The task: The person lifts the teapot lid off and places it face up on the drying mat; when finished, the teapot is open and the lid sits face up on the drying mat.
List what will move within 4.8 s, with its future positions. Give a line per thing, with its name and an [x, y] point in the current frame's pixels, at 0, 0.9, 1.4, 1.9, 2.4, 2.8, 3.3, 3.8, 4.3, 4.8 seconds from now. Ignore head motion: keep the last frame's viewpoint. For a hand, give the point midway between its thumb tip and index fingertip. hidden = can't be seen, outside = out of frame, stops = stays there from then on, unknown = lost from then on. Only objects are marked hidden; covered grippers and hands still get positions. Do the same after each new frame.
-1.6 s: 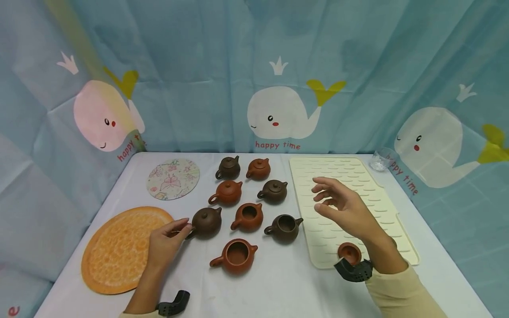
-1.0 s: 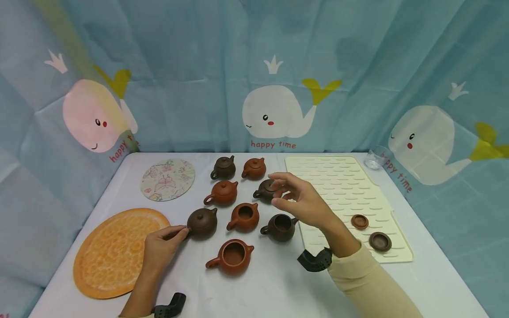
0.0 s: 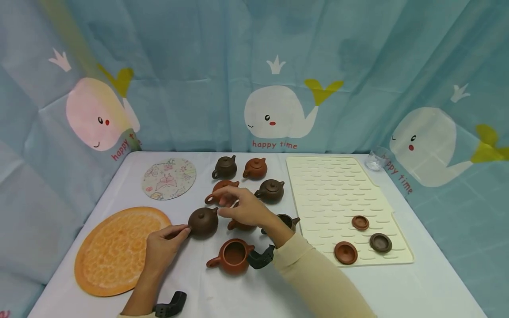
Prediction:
dark brown teapot lid: [202, 216] [201, 216] [200, 216] [196, 212] [207, 198] [212, 195] [236, 192] [258, 194] [290, 198] [315, 204]
right hand: [209, 205] [194, 216] [193, 217] [196, 212] [206, 197] [209, 192] [228, 191] [250, 194] [282, 201] [310, 206]

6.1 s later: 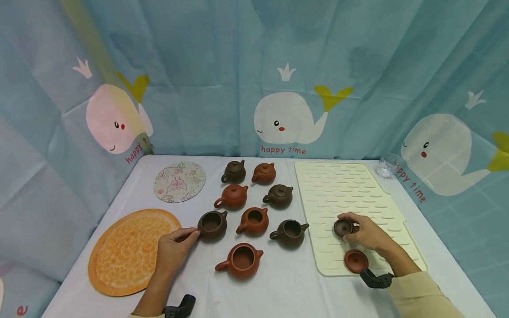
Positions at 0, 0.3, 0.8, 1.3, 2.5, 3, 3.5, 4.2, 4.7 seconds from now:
left hand: [192, 233] [191, 233] [191, 231] [186, 212] [249, 180] [260, 182] [266, 190] [265, 196] [264, 197]
right hand: [337, 230] [337, 232] [338, 230] [349, 213] [311, 179] [291, 178] [279, 184] [276, 190] [277, 190]

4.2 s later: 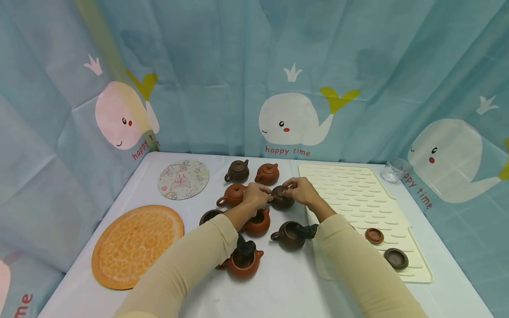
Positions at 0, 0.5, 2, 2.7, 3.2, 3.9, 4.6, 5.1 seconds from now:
small dark brown teapot lid: [282, 192] [282, 191] [302, 173] [323, 173] [348, 175] [369, 183] [374, 198] [374, 208]
right hand: [278, 191] [279, 190] [300, 167] [316, 174] [341, 177] [362, 185] [368, 199] [368, 211]

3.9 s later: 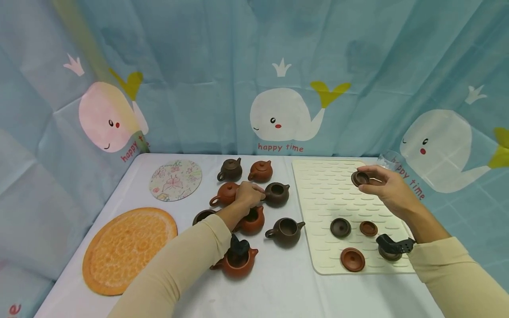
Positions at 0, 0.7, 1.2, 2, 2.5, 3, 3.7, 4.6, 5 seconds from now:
small dark brown teapot lid: [360, 178] [366, 193] [367, 203] [365, 209] stops
left hand: [259, 196] [260, 196] [260, 195] [260, 194] [256, 182] [229, 166] [200, 182] [206, 194] [208, 198]
right hand: [354, 180] [361, 194] [361, 205] [360, 210] [363, 202] [363, 185] [351, 174] [306, 169] [280, 167]

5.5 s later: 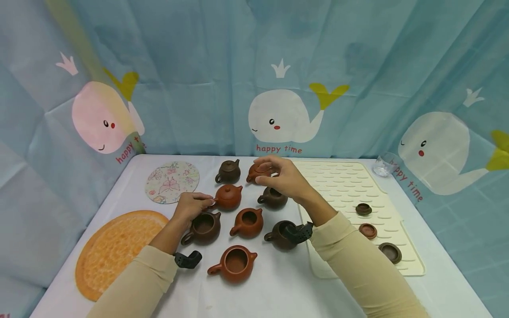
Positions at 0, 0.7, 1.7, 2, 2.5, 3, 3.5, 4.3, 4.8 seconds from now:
red clay teapot lid: [228, 191] [228, 191] [226, 191] [226, 191] [224, 181] [236, 170] [255, 169] [298, 166] [318, 167]
right hand: [249, 172] [230, 182] [219, 190] [220, 190] [224, 181] [235, 165] [254, 160] [291, 165] [313, 169]

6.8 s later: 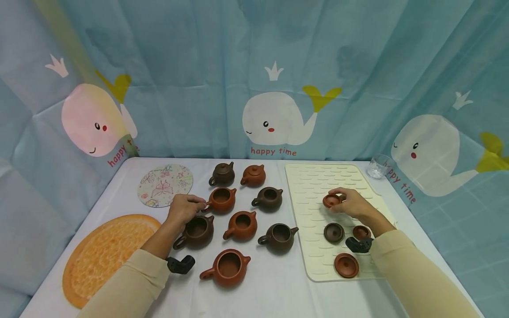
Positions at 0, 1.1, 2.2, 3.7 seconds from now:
left hand: [198, 205] [199, 193] [227, 173] [239, 179]
right hand: [325, 202] [321, 207] [313, 165] [256, 165]

